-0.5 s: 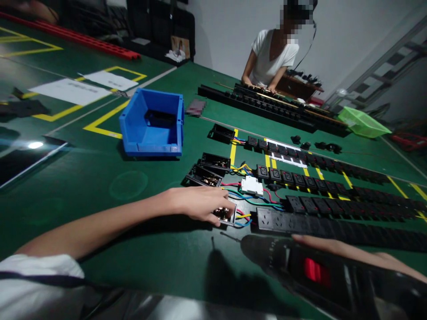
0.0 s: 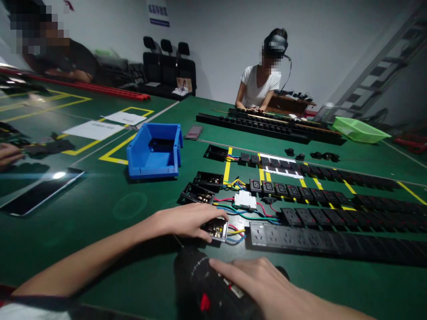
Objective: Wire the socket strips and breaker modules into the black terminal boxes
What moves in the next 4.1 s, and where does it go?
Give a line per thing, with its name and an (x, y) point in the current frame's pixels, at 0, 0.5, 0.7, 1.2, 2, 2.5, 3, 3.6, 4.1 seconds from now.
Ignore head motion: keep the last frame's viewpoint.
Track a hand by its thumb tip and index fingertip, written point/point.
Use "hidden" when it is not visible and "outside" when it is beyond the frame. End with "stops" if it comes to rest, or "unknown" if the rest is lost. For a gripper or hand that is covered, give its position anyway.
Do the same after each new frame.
black cordless drill: (213, 289) (192, 285) (190, 289) (200, 282) stops
three-pin socket strip with terminal box: (314, 240) (323, 244) (326, 245) (325, 244) (316, 241) (319, 236) (319, 227) (316, 215) (314, 210)
socket strip with white breaker and terminal box: (308, 218) (308, 218) (308, 218) (308, 218) (308, 218) (308, 218) (307, 210) (305, 202) (304, 196)
left hand: (212, 244)/(228, 222) (212, 243)/(229, 219) (214, 244)/(229, 220) (226, 247)/(232, 224) (263, 254)/(280, 234) (259, 242)/(274, 229) (245, 234)/(265, 221) (239, 219)/(260, 208) (239, 210)/(257, 200)
right hand: outside/(212, 265) (212, 314)/(192, 264) (209, 315)/(193, 268) (321, 204)/(320, 195) (391, 222)/(410, 228) (382, 218)/(401, 223) (379, 213)/(388, 215) (373, 205)/(377, 208) (368, 201)/(375, 204)

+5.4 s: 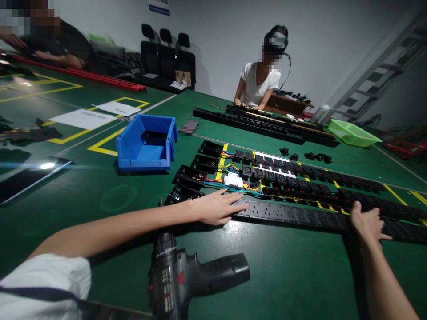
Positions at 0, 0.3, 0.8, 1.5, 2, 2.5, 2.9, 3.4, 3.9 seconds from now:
three-pin socket strip with terminal box: (300, 215) (291, 214) stops
square red-tab socket strip with terminal box: (294, 182) (294, 181) (295, 182) (292, 181) (292, 180) (290, 175) stops
left hand: (232, 219)/(248, 206) (224, 178)/(229, 170) (208, 167)/(214, 160) (211, 162)/(215, 161) (214, 167)/(218, 158) (218, 158)/(218, 156) (225, 159)/(218, 158) (223, 165)/(224, 159) (224, 163)/(223, 158)
right hand: (357, 202)/(377, 209) (328, 177)/(329, 174) (254, 176)/(253, 167) (256, 173)/(256, 173) (258, 166)/(263, 172) (256, 161)/(260, 166) (258, 162)/(263, 167) (258, 164)/(265, 170) (262, 161)/(264, 167)

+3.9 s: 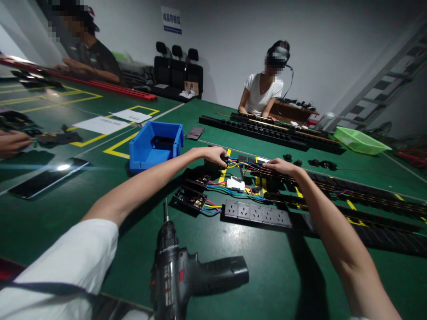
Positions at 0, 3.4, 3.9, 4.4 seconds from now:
square red-tab socket strip with terminal box: (294, 180) (309, 252) (307, 250) (306, 249)
left hand: (226, 167)/(225, 162) (187, 232)/(199, 224) (191, 222)/(200, 220) (196, 220)/(202, 216)

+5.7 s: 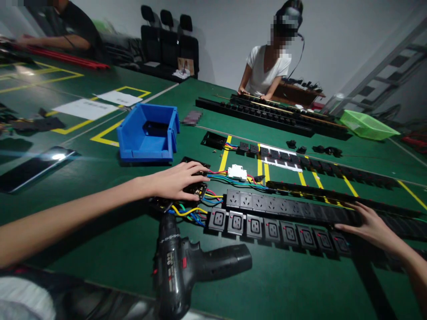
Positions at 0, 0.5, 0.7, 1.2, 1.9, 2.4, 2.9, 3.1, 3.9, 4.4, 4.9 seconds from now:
three-pin socket strip with terminal box: (300, 209) (302, 205) (302, 204) (302, 203) (296, 191) (296, 187) stops
socket strip with white breaker and terminal box: (297, 189) (297, 189) (297, 189) (297, 189) (292, 179) (293, 176) stops
square red-tab socket strip with terminal box: (306, 237) (306, 237) (306, 237) (306, 237) (306, 237) (306, 237) (306, 237) (306, 237) (296, 226) (321, 231) (344, 239)
left hand: (199, 199)/(211, 182) (200, 191)/(213, 175) (201, 190)/(213, 173) (207, 195)/(221, 170) (209, 184)/(221, 162) unknown
right hand: (336, 224)/(345, 206) (335, 217)/(344, 205) (346, 209)/(357, 203) (363, 194)/(389, 209) unknown

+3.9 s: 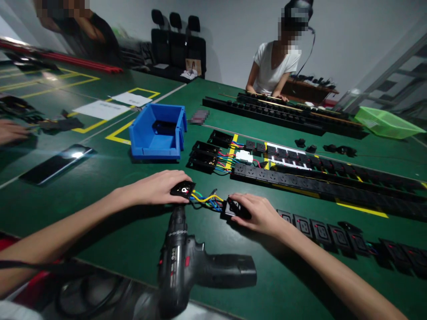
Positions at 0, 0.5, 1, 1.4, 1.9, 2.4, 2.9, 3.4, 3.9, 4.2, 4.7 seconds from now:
black cordless drill: (192, 263) (192, 263) (192, 263) (175, 253) (156, 239) (133, 240) (145, 234) stops
square red-tab socket strip with terminal box: (304, 227) (331, 232) (356, 242) (355, 241) (339, 236) (340, 235) (341, 236) (340, 236) (340, 236) (340, 237) (341, 242)
left hand: (188, 201)/(192, 184) (216, 206)/(219, 187) (235, 217)/(241, 195) outside/(246, 308) (187, 311)/(216, 278) (186, 246)/(197, 231) (225, 151)/(228, 150) (227, 154)/(230, 154) (232, 150)/(233, 150) (230, 180)/(232, 180) (227, 208)/(229, 207)
right hand: (234, 219)/(230, 199) (263, 221)/(260, 200) (287, 229)/(283, 208) (274, 224)/(272, 200) (255, 217)/(251, 197) (254, 217)/(250, 200) (255, 218)/(251, 202) (255, 218)/(252, 202) (255, 219)/(252, 203) (256, 220)/(255, 212) (256, 231)/(253, 221)

